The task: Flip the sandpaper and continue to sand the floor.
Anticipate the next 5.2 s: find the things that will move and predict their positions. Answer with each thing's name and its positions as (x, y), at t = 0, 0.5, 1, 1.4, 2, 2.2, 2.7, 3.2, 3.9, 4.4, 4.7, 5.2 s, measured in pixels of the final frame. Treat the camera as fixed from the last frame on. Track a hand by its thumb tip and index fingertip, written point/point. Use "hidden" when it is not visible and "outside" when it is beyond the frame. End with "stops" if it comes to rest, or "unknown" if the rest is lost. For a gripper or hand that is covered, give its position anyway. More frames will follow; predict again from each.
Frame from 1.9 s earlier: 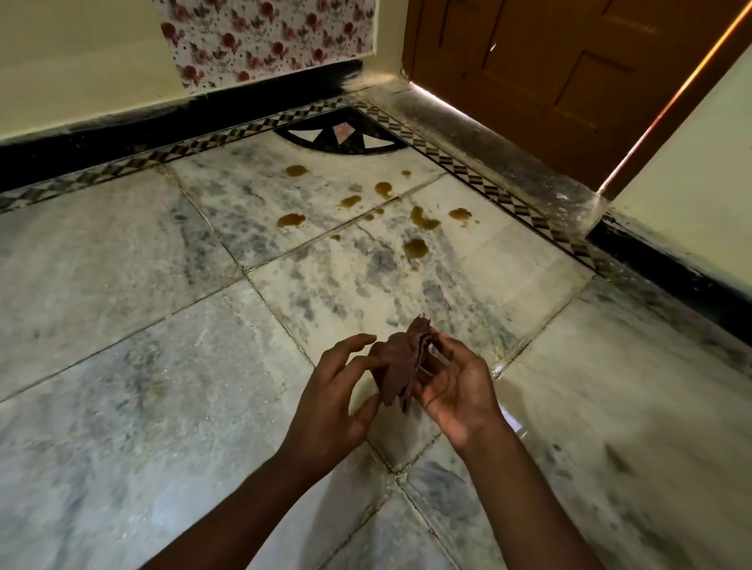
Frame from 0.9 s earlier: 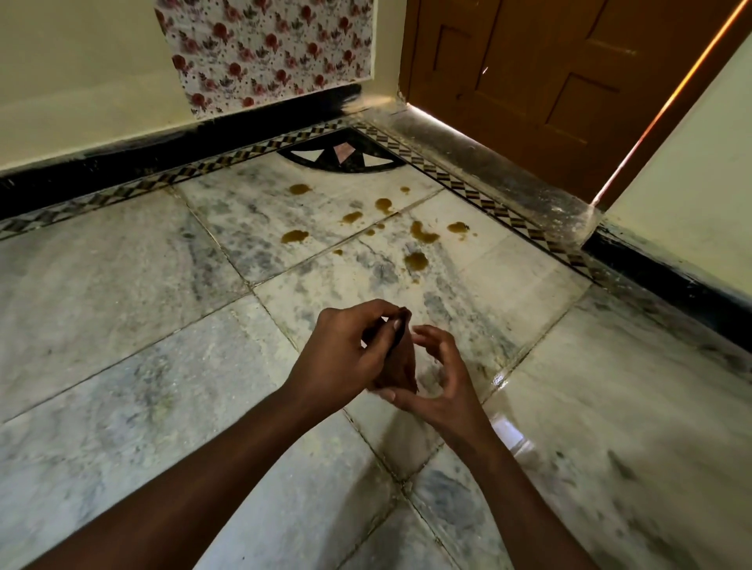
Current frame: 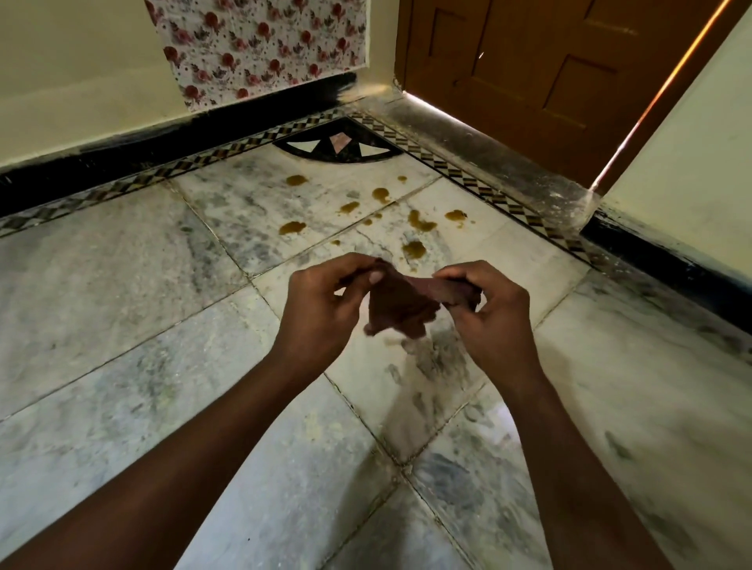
maroon cloth-like sandpaper sheet: (407, 300) (399, 392) (397, 385) (395, 366) (411, 294) (414, 260) (392, 242) (376, 243) (309, 267) (293, 240) (269, 218) (292, 221)
left hand: (370, 272)/(381, 268) (364, 426)/(373, 431) (341, 375)/(344, 377) (337, 360)/(339, 357) (312, 275)/(294, 255) (312, 273)/(300, 258) (312, 277)/(303, 257) (312, 274)/(303, 258) (216, 256)/(200, 246) stops
right hand: (449, 295)/(440, 279) (449, 417)/(422, 407) (425, 371)/(423, 352) (383, 386)/(391, 349) (394, 314)/(398, 287) (388, 268)/(402, 252) (367, 249)/(380, 237) (355, 255)/(366, 234) (295, 289)/(293, 263) (281, 259)/(282, 236) (251, 238)/(254, 213) (263, 228)/(281, 211)

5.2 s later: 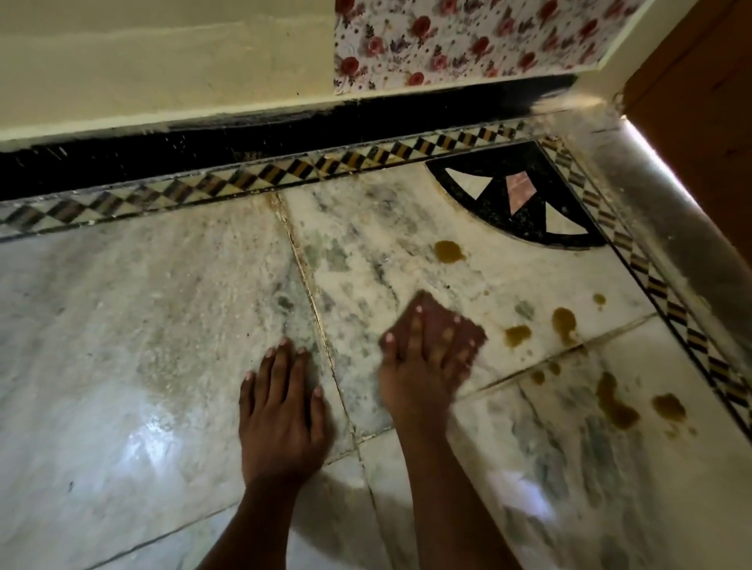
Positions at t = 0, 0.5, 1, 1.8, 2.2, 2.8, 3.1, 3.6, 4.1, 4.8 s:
maroon cloth-like sandpaper sheet: (434, 341) (430, 320) (459, 293) (383, 255) (385, 198) (354, 221) (430, 271) (454, 274) (467, 271) (443, 263)
right hand: (389, 338)/(419, 311) (391, 321)/(418, 291) (422, 283)/(449, 266) (354, 278)/(362, 239) (350, 204)/(373, 182) (328, 235)/(336, 203) (403, 281)/(414, 251) (425, 289)/(441, 259) (435, 280)/(459, 255) (444, 265)/(443, 256)

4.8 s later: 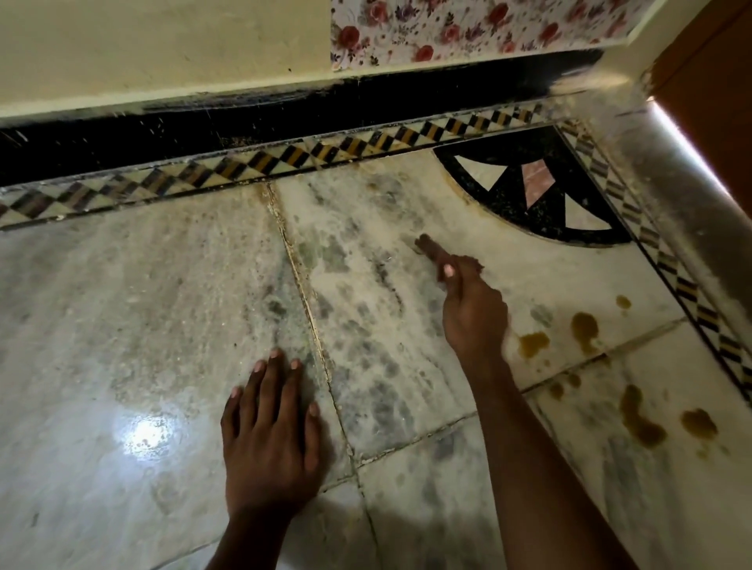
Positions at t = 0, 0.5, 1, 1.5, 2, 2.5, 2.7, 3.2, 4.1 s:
maroon cloth-like sandpaper sheet: (452, 264) (451, 278) (440, 287) (468, 320) (482, 320) (542, 347) (531, 292) (533, 250) (560, 201)
left hand: (307, 409)/(289, 366) (308, 409)/(289, 365) (309, 408)/(289, 366) (309, 406)/(289, 364) (311, 408)/(292, 365) (325, 404)/(303, 357) (429, 323)/(415, 273) (447, 323)/(435, 282) (442, 322)/(435, 281)
right hand: (454, 267)/(452, 255) (462, 262)/(478, 253) (417, 293)/(420, 255) (447, 337)/(439, 295) (457, 327)/(457, 288) (513, 345)/(526, 309) (497, 286)/(514, 258) (504, 244)/(513, 216) (529, 189)/(555, 170)

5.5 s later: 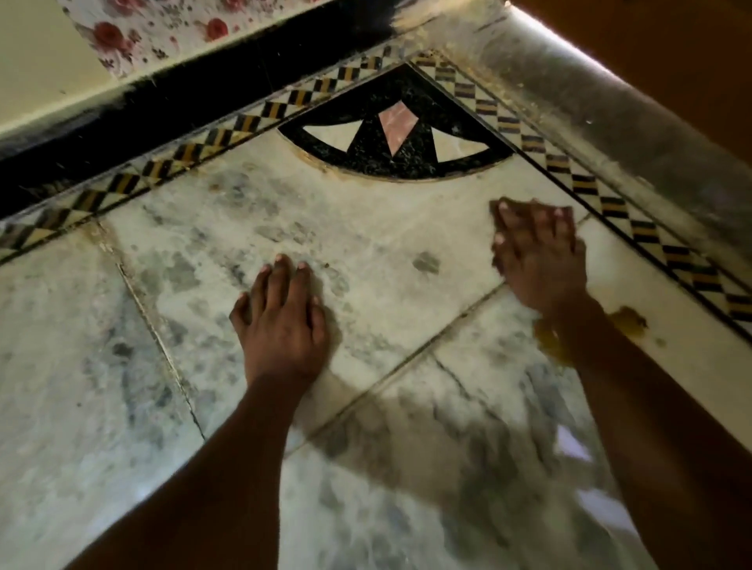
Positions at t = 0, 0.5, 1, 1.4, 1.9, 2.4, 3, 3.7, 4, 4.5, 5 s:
maroon cloth-like sandpaper sheet: (533, 239) (537, 279) (619, 276) (519, 302) (656, 376) (688, 379) (678, 370) (704, 494) outside outside (745, 515)
left hand: (315, 305)/(300, 267) (399, 380)/(389, 330) (420, 387)/(410, 339) (418, 390)/(408, 342) (419, 388)/(408, 341) (422, 389)/(408, 342) (424, 395)/(413, 353) (540, 500)/(532, 435) (567, 547)/(544, 463) (569, 543)/(541, 458) (573, 543)/(542, 456)
right hand: (504, 240)/(509, 208) (502, 284)/(507, 254) (582, 269)/(594, 238) (489, 322)/(486, 281) (611, 367)/(640, 334) (650, 373)/(664, 332) (633, 366)/(657, 328) (672, 510)/(660, 450) outside outside (710, 545)/(690, 481)

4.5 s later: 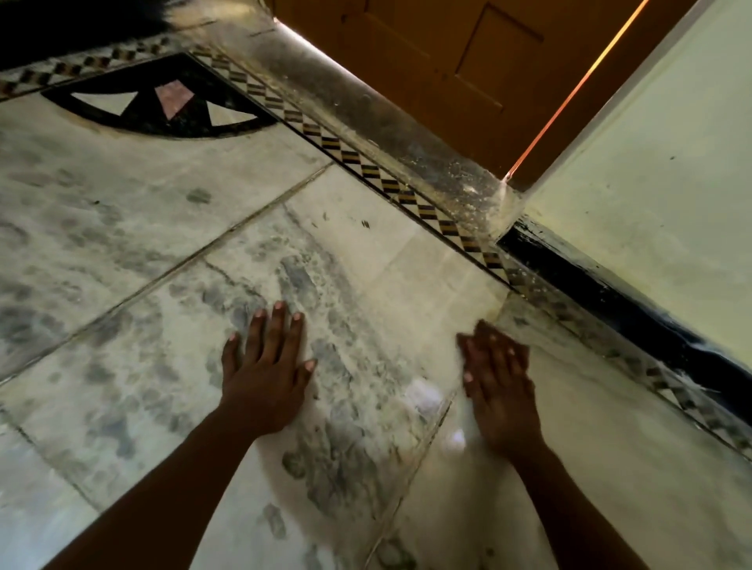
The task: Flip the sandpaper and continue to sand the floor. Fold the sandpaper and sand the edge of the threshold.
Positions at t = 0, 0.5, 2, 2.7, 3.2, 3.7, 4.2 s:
maroon cloth-like sandpaper sheet: (492, 357) (412, 315) (389, 374) (409, 359) (402, 313) (366, 423) (372, 440)
left hand: (307, 359)/(294, 317) (309, 357)/(295, 315) (353, 336)/(370, 353) (376, 364)/(378, 360) (378, 293)/(363, 297) (351, 461)/(337, 461) (350, 468)/(333, 437)
right hand: (472, 375)/(476, 341) (395, 337)/(390, 309) (404, 368)/(394, 342) (411, 337)/(428, 292) (428, 275)/(411, 268) (396, 461)/(402, 452) (388, 435)/(382, 441)

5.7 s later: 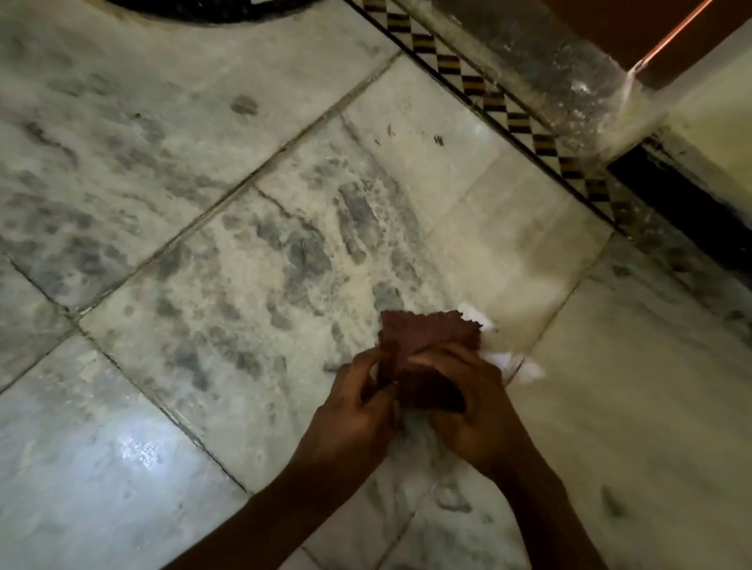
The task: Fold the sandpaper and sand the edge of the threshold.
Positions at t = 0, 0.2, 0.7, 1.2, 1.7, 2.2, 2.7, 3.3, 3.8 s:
maroon cloth-like sandpaper sheet: (429, 355) (416, 385) hidden hidden hidden hidden hidden hidden hidden
right hand: (428, 403)/(412, 360) (412, 424)/(401, 381) unknown

